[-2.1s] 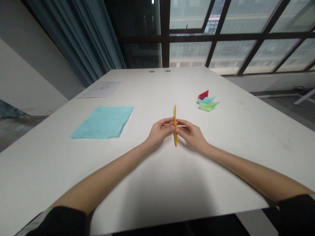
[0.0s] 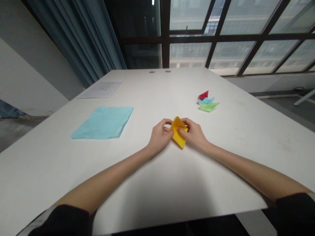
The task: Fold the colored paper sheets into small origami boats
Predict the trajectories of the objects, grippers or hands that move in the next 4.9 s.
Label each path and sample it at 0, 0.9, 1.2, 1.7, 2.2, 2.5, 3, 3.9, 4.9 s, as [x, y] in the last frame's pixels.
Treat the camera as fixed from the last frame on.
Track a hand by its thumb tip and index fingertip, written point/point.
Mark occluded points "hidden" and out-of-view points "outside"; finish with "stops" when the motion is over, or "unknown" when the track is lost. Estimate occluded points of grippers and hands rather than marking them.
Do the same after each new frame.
left hand: [172, 131]/[174, 124] [168, 119]/[172, 121] [172, 131]/[175, 125] [171, 133]/[175, 129] [175, 139]/[175, 129] [175, 138]/[174, 129] [177, 142]/[174, 134] [170, 131]/[174, 129] [164, 135]/[170, 132]
right hand: [182, 130]/[177, 124] [184, 118]/[178, 122] [181, 129]/[176, 123] [181, 131]/[176, 128] [178, 137]/[176, 129] [177, 136]/[177, 128] [179, 139]/[178, 131] [181, 129]/[177, 124] [184, 130]/[181, 129]

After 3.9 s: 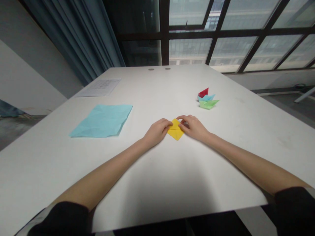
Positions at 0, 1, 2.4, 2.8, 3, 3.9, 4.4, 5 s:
yellow folded origami paper: [176, 130] [175, 130] [175, 121] [175, 126] [175, 127] [175, 131] stops
left hand: [168, 127]/[173, 126] [163, 132]/[168, 129] [166, 123]/[166, 121] [166, 128]/[168, 126] [167, 128]/[168, 127] [166, 129]/[170, 127] [168, 134]/[175, 134] [174, 134]/[170, 133]
right hand: [180, 125]/[176, 121] [182, 126]/[179, 126] [186, 120]/[184, 119] [185, 126]/[184, 125] [184, 127]/[182, 125] [182, 134]/[179, 128] [181, 134]/[178, 133] [179, 131]/[179, 132]

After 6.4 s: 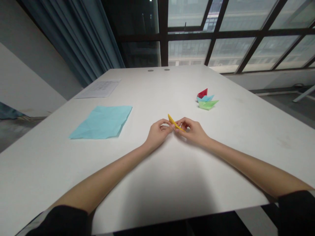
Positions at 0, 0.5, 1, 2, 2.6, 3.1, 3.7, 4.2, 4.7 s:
yellow folded origami paper: [175, 123] [177, 129] [176, 128] [175, 127] [175, 129] [175, 129] [176, 127] [178, 131] [179, 131]
left hand: [176, 126]/[172, 126] [177, 128]/[171, 126] [172, 126]/[170, 123] [172, 129]/[173, 126] [171, 131]/[173, 129] [175, 133]/[176, 131] [172, 128]/[172, 125] [175, 127]/[175, 127] [174, 126]/[174, 128]

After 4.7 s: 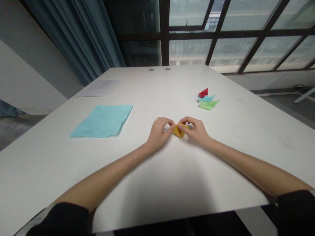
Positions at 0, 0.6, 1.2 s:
left hand: [174, 126]/[174, 127] [169, 122]/[170, 123] [170, 123]/[171, 122]

